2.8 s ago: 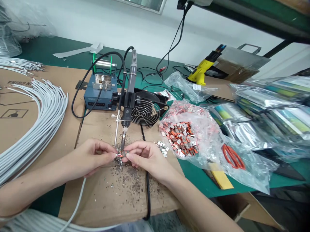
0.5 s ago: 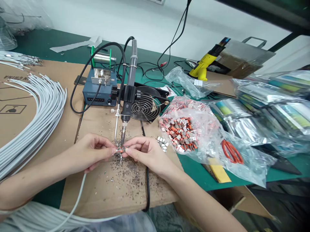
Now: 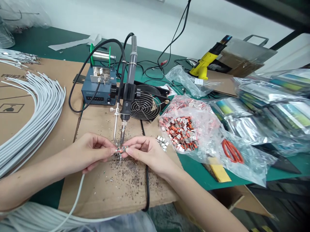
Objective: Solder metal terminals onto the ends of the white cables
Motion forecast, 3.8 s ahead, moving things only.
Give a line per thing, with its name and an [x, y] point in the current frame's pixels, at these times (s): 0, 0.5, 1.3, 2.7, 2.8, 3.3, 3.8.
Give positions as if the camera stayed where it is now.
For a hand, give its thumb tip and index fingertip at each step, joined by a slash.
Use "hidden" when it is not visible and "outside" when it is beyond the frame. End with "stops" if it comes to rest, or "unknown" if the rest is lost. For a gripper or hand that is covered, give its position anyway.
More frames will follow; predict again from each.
white cable: [77, 197] [77, 198] [78, 204] [78, 201] stops
metal terminal with orange insert: [124, 150] [122, 150] [123, 165] [124, 150] [124, 150] [122, 151] [121, 152]
left hand: [121, 151]/[115, 157] [120, 153]/[115, 157] [120, 163]/[116, 172] [119, 153]/[113, 160] stops
right hand: [123, 150]/[123, 147] [121, 153]/[121, 149] [125, 162]/[120, 165] [123, 152]/[121, 150] [123, 152]/[121, 150] [121, 154]/[119, 152] [121, 154]/[119, 152]

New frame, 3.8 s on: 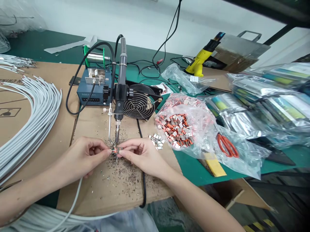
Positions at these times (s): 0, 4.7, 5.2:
right hand: [117, 153]/[115, 152] outside outside

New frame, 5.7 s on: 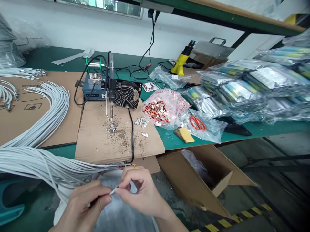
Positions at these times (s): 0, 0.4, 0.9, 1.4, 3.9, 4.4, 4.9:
white cable: [112, 192] [109, 187] [108, 203] [106, 191] hidden hidden hidden
left hand: [113, 194]/[115, 200] [113, 186]/[111, 198] [109, 193]/[109, 216] [107, 184]/[107, 200] unknown
right hand: [113, 190]/[119, 195] [111, 189]/[112, 184] [106, 203]/[115, 207] [105, 189]/[108, 182] unknown

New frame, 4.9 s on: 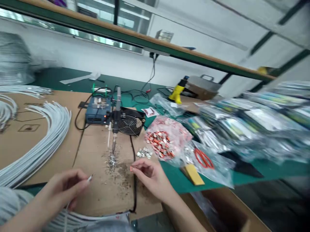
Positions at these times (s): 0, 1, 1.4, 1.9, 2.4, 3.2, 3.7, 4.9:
metal terminal with orange insert: [132, 169] [116, 155] stops
right hand: [132, 167]/[132, 167] [114, 154]/[115, 155] [114, 154]/[116, 154] [115, 155]/[116, 154] [113, 158]/[115, 155] [115, 153]/[115, 153] stops

